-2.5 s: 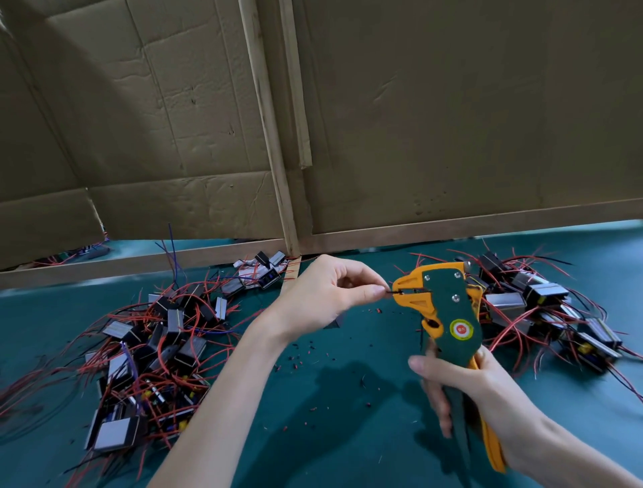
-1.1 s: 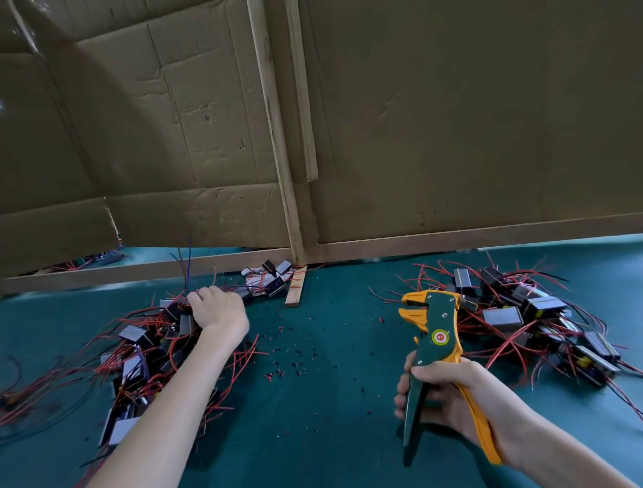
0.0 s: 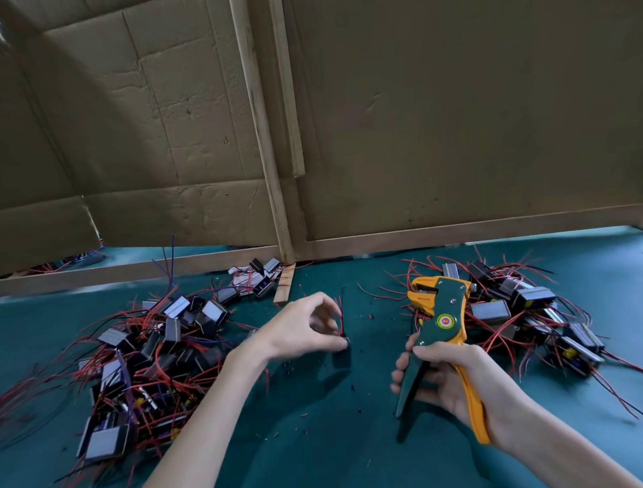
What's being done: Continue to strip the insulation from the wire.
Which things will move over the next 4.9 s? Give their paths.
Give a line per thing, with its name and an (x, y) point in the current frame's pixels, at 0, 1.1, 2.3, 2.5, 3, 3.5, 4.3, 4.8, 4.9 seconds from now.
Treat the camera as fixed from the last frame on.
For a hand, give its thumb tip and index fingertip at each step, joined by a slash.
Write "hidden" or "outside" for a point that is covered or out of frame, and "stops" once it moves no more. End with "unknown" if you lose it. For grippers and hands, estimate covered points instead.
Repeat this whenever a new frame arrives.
green and yellow wire stripper: (444, 323) (441, 323) (435, 326) (437, 326) (437, 325) (437, 331) (438, 342) (442, 326) (439, 329)
small black module with wires: (342, 345) (331, 339) (305, 361) (333, 366) (332, 345) (339, 352) (326, 358) (332, 339) (330, 340)
left hand: (342, 346)/(339, 319) (345, 292)/(347, 278) (284, 336)/(312, 327) (328, 333)/(348, 312) (354, 291)/(363, 286) (369, 294)/(373, 294) (362, 303)/(363, 309) (345, 276)/(348, 287) (355, 277)/(357, 288)
right hand: (413, 358)/(400, 350) (407, 363)/(398, 355) (405, 370)/(392, 359) (408, 379)/(394, 359) (406, 378)/(392, 360) (408, 390)/(396, 372) (379, 388)/(417, 406) (403, 377)/(392, 365) (401, 381)/(390, 368)

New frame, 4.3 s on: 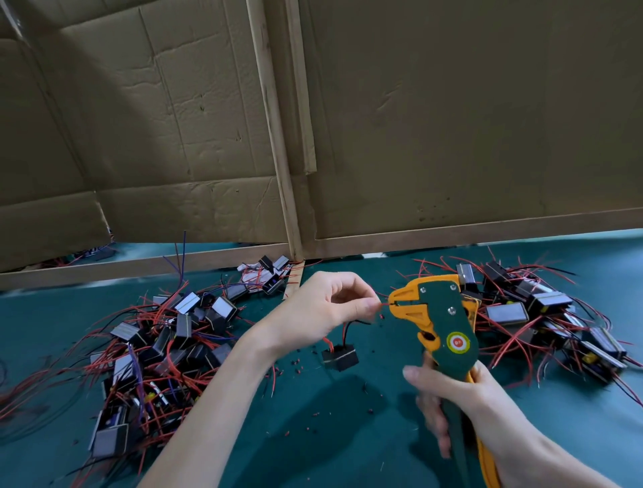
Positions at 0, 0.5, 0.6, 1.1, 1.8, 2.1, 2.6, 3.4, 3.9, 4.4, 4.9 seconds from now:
green and yellow wire stripper: (457, 343) (461, 327) (458, 330) (451, 339) (454, 340) (450, 329) (446, 338) (445, 334) (447, 333) (451, 329) (452, 330)
small black module with wires: (341, 357) (346, 338) (345, 338) (349, 343) (347, 344) (346, 324) (516, 274) hidden hidden hidden hidden
small black module with wires: (263, 340) (263, 340) (263, 340) (263, 340) (263, 340) (263, 340) (263, 340) (256, 350) (327, 328) (329, 323) (331, 318)
left hand: (378, 303)/(379, 308) (359, 274)/(362, 285) (370, 276)/(372, 287) (390, 289)/(389, 296) (385, 295)/(383, 300) (367, 276)/(374, 283) (520, 251)/(517, 237) (281, 338)/(281, 329) (319, 310)/(318, 314) (352, 309)/(347, 288) (322, 320)/(322, 305)
right hand: (396, 389)/(434, 408) (421, 378)/(408, 366) (420, 383)/(406, 369) (418, 397)/(407, 386) (407, 400)/(411, 389) (415, 386)/(400, 366) (417, 397)/(395, 380) (417, 388)/(405, 367) (419, 384)/(405, 366) (419, 375)/(407, 360) (420, 373)/(409, 362)

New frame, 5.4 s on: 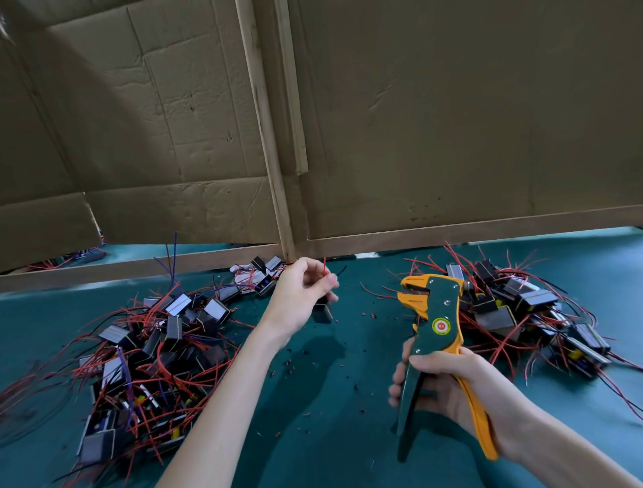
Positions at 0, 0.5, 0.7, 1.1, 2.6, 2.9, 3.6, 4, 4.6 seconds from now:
green and yellow wire stripper: (440, 327) (440, 333) (440, 335) (448, 339) (445, 328) (443, 331) (446, 328) (434, 331) (437, 331)
small black module with wires: (323, 312) (340, 318) (341, 323) (340, 325) (351, 313) (353, 317) (343, 320) (397, 298) (472, 269)
small black module with wires: (213, 314) (213, 314) (213, 314) (213, 314) (213, 314) (213, 314) (213, 314) (213, 314) (256, 303)
left hand: (334, 277)/(329, 278) (375, 286)/(376, 289) (380, 292)/(381, 298) (379, 293)/(380, 299) (376, 281)/(384, 300) (381, 286)/(390, 304) (372, 287)/(378, 307) (417, 234)/(422, 230) (251, 299)/(252, 283)
right hand: (408, 374)/(398, 361) (404, 384)/(395, 371) (406, 387)/(397, 373) (403, 383)/(411, 384) (411, 373)/(398, 363) (407, 377)/(397, 371) (403, 375)/(393, 359) (403, 387)/(388, 365) (407, 378)/(392, 363)

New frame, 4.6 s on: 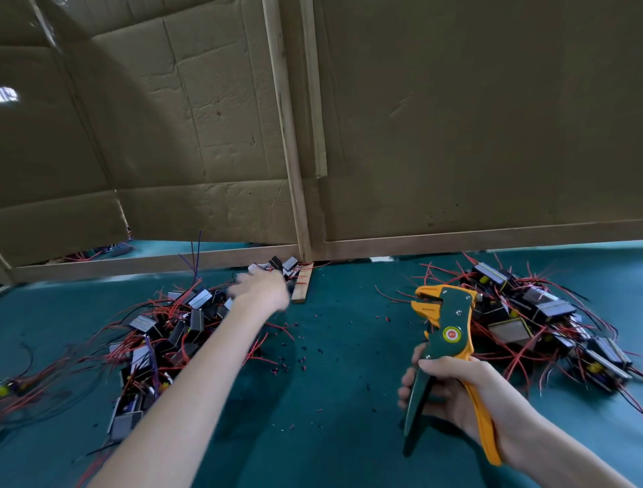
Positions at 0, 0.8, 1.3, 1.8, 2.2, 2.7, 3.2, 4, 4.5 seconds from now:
green and yellow wire stripper: (451, 335) (458, 331) (460, 331) (460, 329) (458, 330) (458, 339) (461, 331) (458, 336) (461, 346)
small black module with wires: (280, 300) (339, 287) (345, 323) (371, 311) (368, 319) (363, 325) (368, 324) (366, 314) hidden
left hand: (269, 297)/(270, 282) (339, 297)/(342, 281) (347, 306)/(342, 292) (379, 280)/(370, 282) (386, 289)/(393, 290) (400, 296)/(399, 302) (385, 288)/(402, 296) (399, 302)/(397, 298) (391, 311)/(391, 309)
right hand: (420, 380)/(406, 365) (423, 366)/(412, 356) (421, 372)/(412, 358) (426, 365)/(414, 359) (426, 373)/(409, 361) (416, 379)/(420, 384) (419, 371)/(410, 363) (418, 377)/(411, 373) (415, 377)/(443, 403)

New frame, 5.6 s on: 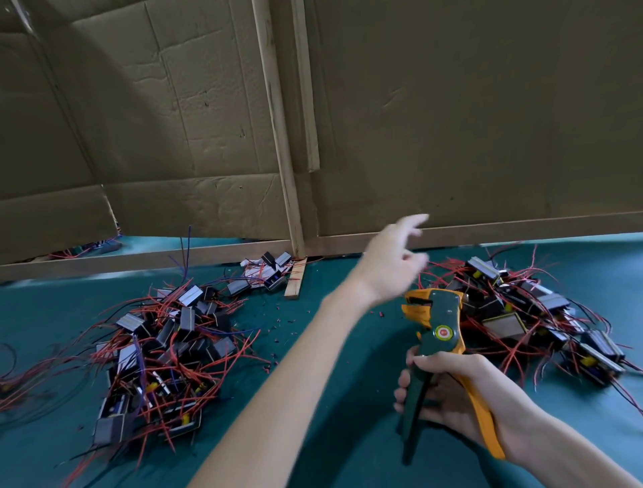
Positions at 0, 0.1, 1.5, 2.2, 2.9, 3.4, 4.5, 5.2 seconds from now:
green and yellow wire stripper: (443, 334) (440, 335) (449, 328) (459, 320) (455, 331) (450, 336) (451, 327) (454, 326)
small black module with wires: hidden hidden (340, 335) (336, 315) (345, 321) (345, 320) (337, 356) (353, 325)
left hand: (417, 258)/(428, 218) (329, 268)/(354, 257) (329, 292)/(320, 293) (349, 278)/(347, 274) (388, 282)/(392, 279) (395, 287)/(393, 291) (359, 285)/(361, 311) (392, 273)/(397, 283)
right hand: (420, 388)/(402, 369) (414, 383)/(400, 370) (415, 364)/(406, 357) (426, 356)/(411, 348) (412, 373)/(402, 362) (412, 383)/(402, 370) (424, 370)/(408, 358) (417, 368)/(402, 359)

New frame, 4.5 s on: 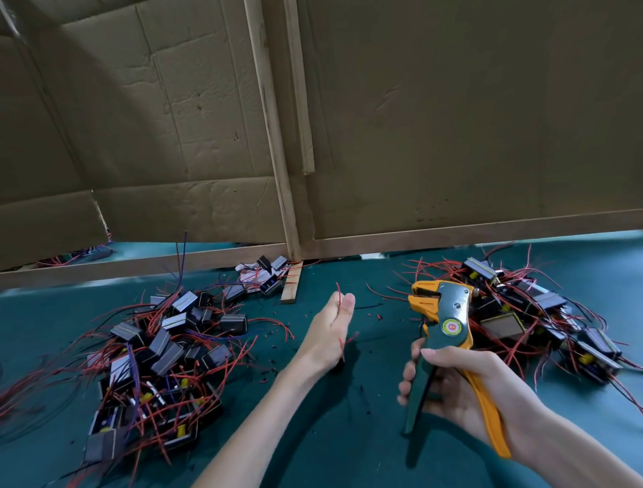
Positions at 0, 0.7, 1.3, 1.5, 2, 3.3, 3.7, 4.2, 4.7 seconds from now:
green and yellow wire stripper: (451, 328) (454, 327) (458, 335) (465, 330) (449, 323) (437, 334) (433, 338) (436, 335) (439, 334)
small black module with wires: (337, 360) (353, 328) (351, 331) (348, 337) (347, 332) hidden hidden hidden hidden
small black module with wires: (233, 323) (233, 323) (233, 323) (233, 323) (233, 323) (233, 323) (254, 311) (279, 297) (307, 336)
left hand: (357, 288)/(359, 314) (390, 275)/(396, 285) (397, 289)/(396, 296) (389, 287)/(397, 301) (384, 278)/(394, 292) (465, 250)/(477, 215) (245, 324)/(254, 309) (289, 300)/(293, 297) (323, 319)/(308, 309)
right hand: (425, 373)/(408, 361) (419, 371)/(403, 363) (413, 380)/(414, 380) (416, 369)/(438, 385) (421, 381)/(396, 351) (416, 394)/(403, 375) (413, 388)/(398, 371) (416, 381)/(399, 367) (416, 379)/(401, 369)

